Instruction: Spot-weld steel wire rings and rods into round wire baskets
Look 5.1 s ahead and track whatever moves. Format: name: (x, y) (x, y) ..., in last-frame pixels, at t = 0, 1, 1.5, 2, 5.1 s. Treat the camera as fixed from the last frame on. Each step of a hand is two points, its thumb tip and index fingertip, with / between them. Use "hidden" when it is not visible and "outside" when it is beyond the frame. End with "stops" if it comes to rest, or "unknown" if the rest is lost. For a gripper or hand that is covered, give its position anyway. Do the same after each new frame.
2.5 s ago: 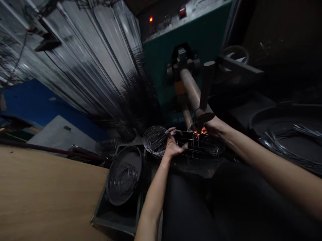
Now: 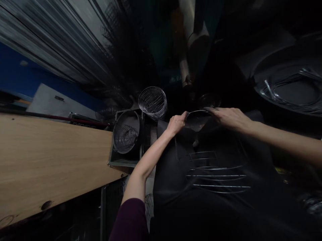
round wire basket: (214, 155) (214, 138) (211, 135) (212, 134) (195, 109)
left hand: (186, 118)/(187, 115) (184, 86)/(186, 86) (180, 87)/(182, 86) (179, 87)/(181, 87) (163, 107)/(161, 112)
right hand: (213, 114)/(204, 108) (212, 84)/(197, 81) (209, 83)/(197, 80) (209, 83)/(197, 80) unknown

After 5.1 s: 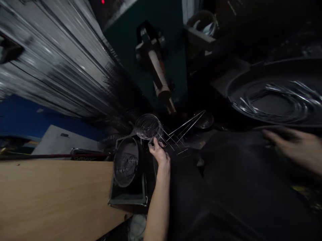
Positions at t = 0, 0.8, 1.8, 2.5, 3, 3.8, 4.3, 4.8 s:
round wire basket: (182, 135) (170, 125) (171, 127) (169, 128) (168, 128) (186, 139) (181, 144) (178, 134)
left hand: (153, 136)/(154, 140) (148, 130)/(149, 134) (147, 125)/(147, 132) (146, 126)/(147, 131) (146, 128)/(145, 130) (160, 140)/(164, 146) (160, 146)/(163, 155) (151, 137)/(155, 144)

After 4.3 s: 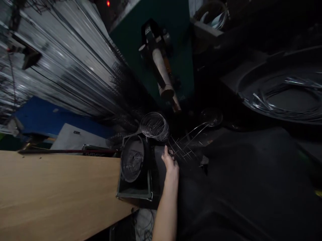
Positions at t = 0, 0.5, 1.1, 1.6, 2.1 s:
round wire basket: (187, 143) (184, 133) (176, 128) (173, 129) (174, 131)
left hand: (166, 144)/(168, 153) (156, 135)/(161, 142) (150, 131)/(156, 137) (148, 128)/(153, 135) (148, 129)/(153, 134)

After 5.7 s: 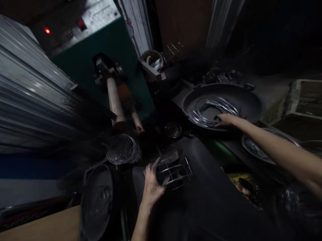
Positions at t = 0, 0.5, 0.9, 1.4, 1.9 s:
round wire basket: (174, 172) (176, 177) (176, 177) (176, 177) (167, 172)
steel wire ring: hidden (208, 114) (172, 126) (148, 160) (156, 147)
left hand: (167, 179)/(157, 160) (159, 173)/(155, 157) (174, 133)/(183, 134) (159, 174)/(149, 154) (159, 177)/(144, 160)

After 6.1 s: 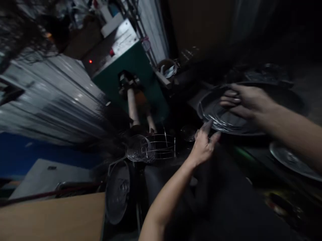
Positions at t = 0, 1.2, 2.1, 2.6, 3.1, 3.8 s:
round wire basket: (160, 146) (161, 148) (157, 147) (162, 149) (192, 197) (188, 188)
steel wire ring: hidden (163, 132) (158, 138) (163, 135) (179, 160) (184, 161)
left hand: (223, 139)/(219, 129) (155, 148)/(148, 140) (151, 146)/(140, 136) (157, 150)/(147, 138) (161, 171)/(154, 153) (176, 158)/(187, 158)

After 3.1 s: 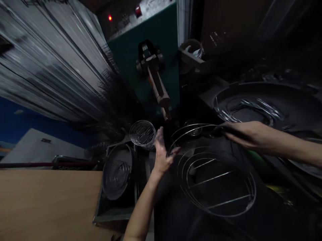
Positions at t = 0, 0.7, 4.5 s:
round wire basket: (215, 177) (199, 172) (171, 131)
steel wire ring: (204, 142) (196, 147) hidden
left hand: (181, 152)/(173, 135) (195, 141)/(201, 143) (163, 130)/(153, 123)

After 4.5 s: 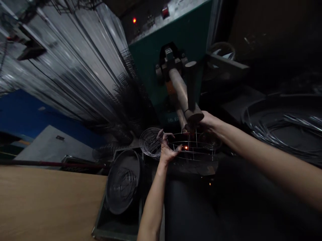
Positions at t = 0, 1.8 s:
round wire basket: (192, 147) outside
left hand: (182, 144)/(171, 134) (194, 165)/(195, 159)

